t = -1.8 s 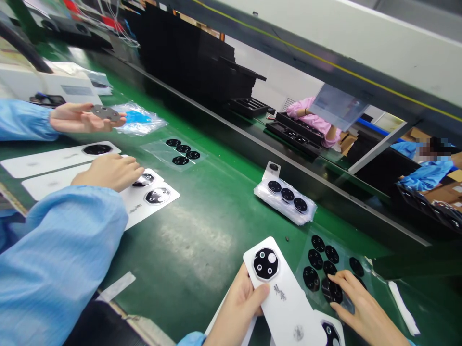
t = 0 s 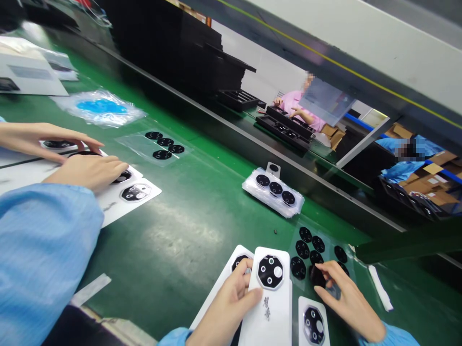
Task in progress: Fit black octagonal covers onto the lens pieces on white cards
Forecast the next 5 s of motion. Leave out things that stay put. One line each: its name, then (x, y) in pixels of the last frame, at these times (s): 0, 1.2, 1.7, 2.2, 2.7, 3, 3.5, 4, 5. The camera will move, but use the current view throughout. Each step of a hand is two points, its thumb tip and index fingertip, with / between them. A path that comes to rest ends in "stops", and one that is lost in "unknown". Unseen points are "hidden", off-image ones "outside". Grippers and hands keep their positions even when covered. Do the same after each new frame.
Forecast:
white card with lens piece: (268, 300) (272, 302) (271, 301) (273, 302) (274, 308) (274, 309) (274, 310) (274, 311) (271, 318)
black octagonal cover: (317, 276) (319, 275) (318, 276) (319, 273) (280, 280) (280, 281) (280, 281) (279, 282) (278, 286)
left hand: (273, 286)/(267, 275) (276, 288)/(268, 265) (276, 291)/(268, 269) (277, 291)/(271, 270) (272, 284)/(269, 268) (271, 286)/(268, 271) (271, 286)/(269, 269) (271, 287)/(270, 269) (271, 280)/(272, 280)
right hand: (320, 284)/(315, 268) (321, 283)/(317, 269) (320, 283)/(317, 270) (321, 284)/(320, 262) (288, 295)/(285, 271) (286, 295)/(283, 271) (286, 294)/(280, 269) (287, 295)/(279, 271) (285, 300)/(278, 278)

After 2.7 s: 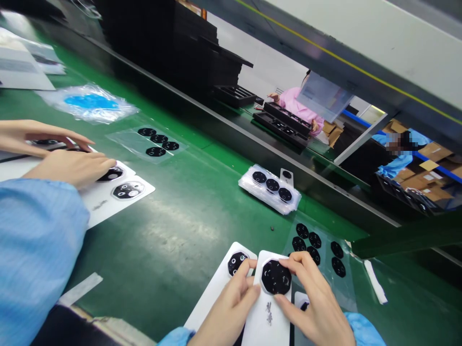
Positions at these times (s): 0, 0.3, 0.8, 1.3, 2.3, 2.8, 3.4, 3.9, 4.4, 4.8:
white card with lens piece: (269, 304) (269, 305) (269, 306) (269, 307) (266, 314) (264, 318) (263, 320) (264, 321) (270, 326) (270, 330)
black octagonal cover: (276, 277) (276, 277) (275, 277) (275, 278) (274, 282) (275, 287) (275, 289) (274, 288) (281, 289) (282, 293)
left hand: (267, 281)/(264, 265) (266, 282)/(264, 267) (267, 283)/(265, 266) (266, 283)/(266, 266) (266, 276)/(267, 276) (268, 278)/(268, 281) (271, 281)/(270, 284) (270, 276)/(269, 282) (287, 299)/(285, 291) (300, 314)/(298, 307)
right hand: (284, 291)/(280, 267) (282, 291)/(278, 267) (281, 290)/(275, 266) (282, 291)/(274, 267) (280, 296)/(274, 275) (279, 302)/(275, 279) (273, 307)/(276, 277) (300, 275)/(293, 259) (299, 283)/(291, 273) (301, 282)/(292, 279)

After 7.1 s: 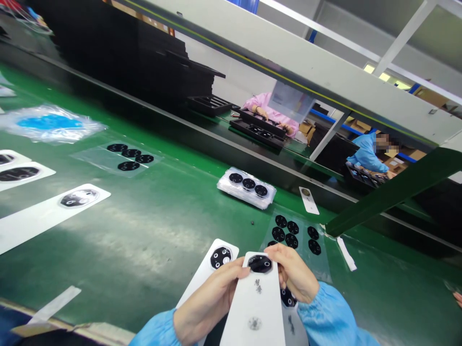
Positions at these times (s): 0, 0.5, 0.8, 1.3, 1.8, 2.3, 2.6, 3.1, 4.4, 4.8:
white card with lens piece: (256, 302) (254, 293) (256, 276) (292, 185) (282, 188) stops
black octagonal cover: (260, 263) (259, 261) (248, 242) (288, 174) (281, 182) stops
white card with lens piece: (257, 309) (257, 309) (257, 309) (257, 309) (257, 309) (263, 304) (274, 312) (264, 300) (252, 292) (250, 294)
left hand: (254, 270)/(263, 263) (263, 266)/(264, 251) (250, 247)/(252, 242) (235, 271)/(239, 258) (244, 299)/(251, 270) (247, 299)/(259, 271) (260, 306)/(264, 262) (261, 287)/(264, 267) (260, 278)/(265, 260) (260, 280)/(266, 259)
right hand: (265, 250)/(267, 255) (265, 257)/(268, 245) (261, 286)/(263, 276) (300, 187)/(300, 188) (295, 189)/(295, 188) (297, 249)/(295, 238) (290, 246)/(293, 235) (291, 247)/(294, 235) stops

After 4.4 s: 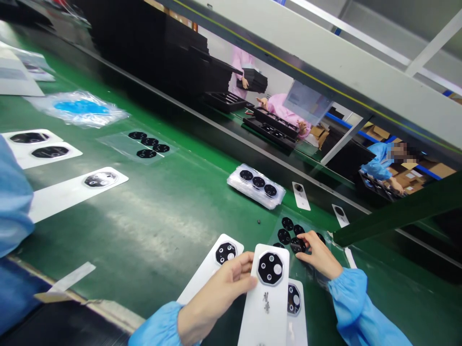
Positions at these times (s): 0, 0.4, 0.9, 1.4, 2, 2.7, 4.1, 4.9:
black octagonal cover: (298, 246) (298, 246) (298, 246) (299, 246) (306, 247) (301, 265) (296, 272) (274, 275)
left hand: (266, 280)/(271, 263) (265, 282)/(272, 261) (264, 283)/(272, 262) (267, 281)/(273, 261) (269, 283)/(273, 266) (269, 284)/(273, 268) (269, 288)/(275, 268) (270, 289)/(278, 271)
right hand: (299, 254)/(296, 240) (299, 253)/(297, 240) (299, 253)/(297, 240) (300, 253)/(297, 241) (306, 253)/(304, 241) (306, 278)/(302, 255) (303, 284)/(296, 260) (284, 290)/(277, 267)

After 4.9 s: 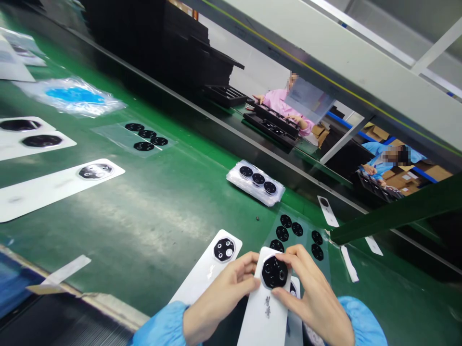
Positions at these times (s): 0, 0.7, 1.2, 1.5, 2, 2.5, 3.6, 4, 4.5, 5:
white card with lens piece: (267, 301) (267, 302) (267, 302) (268, 304) (266, 306) (266, 306) (258, 309) (258, 311) (257, 309) (261, 314)
black octagonal cover: (274, 272) (274, 272) (274, 273) (275, 274) (274, 275) (274, 276) (271, 282) (272, 284) (270, 281) (274, 284)
left hand: (269, 285)/(277, 267) (269, 284)/(275, 267) (269, 285)/(275, 268) (270, 286)/(276, 268) (269, 283)/(277, 267) (271, 281)/(279, 267) (267, 271)/(274, 270) (268, 271)/(274, 274) (267, 268)/(273, 271) (280, 298)/(275, 278)
right hand: (282, 286)/(275, 263) (282, 284)/(273, 261) (282, 287)/(274, 263) (284, 289)/(273, 265) (281, 290)/(271, 269) (282, 290)/(274, 271) (273, 295)/(271, 273) (269, 301)/(273, 276) (291, 275)/(282, 267) (288, 286)/(280, 290)

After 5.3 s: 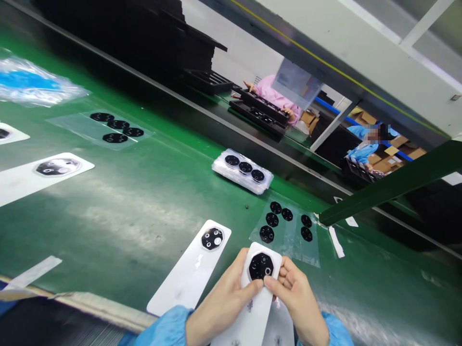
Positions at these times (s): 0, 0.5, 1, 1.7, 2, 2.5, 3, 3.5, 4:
white card with lens piece: (249, 297) (251, 300) (247, 300) (247, 302) (260, 299) (284, 298) (273, 294) stops
black octagonal cover: (261, 267) (264, 274) (261, 275) (261, 273) (266, 269) (274, 262) stops
left hand: (265, 278)/(264, 261) (266, 281)/(267, 261) (266, 258)/(266, 266) (270, 252)/(260, 267) (266, 250)/(264, 256) (272, 248)/(270, 260) (277, 263)/(273, 253) (281, 267)/(274, 254) (277, 263)/(276, 255)
right hand: (265, 277)/(266, 270) (273, 263)/(275, 278) (274, 262)/(275, 284) (278, 256)/(274, 277) (273, 252)/(277, 265) (275, 246)/(271, 257) (276, 243)/(279, 254) (280, 240)/(284, 255) (281, 241)/(283, 254)

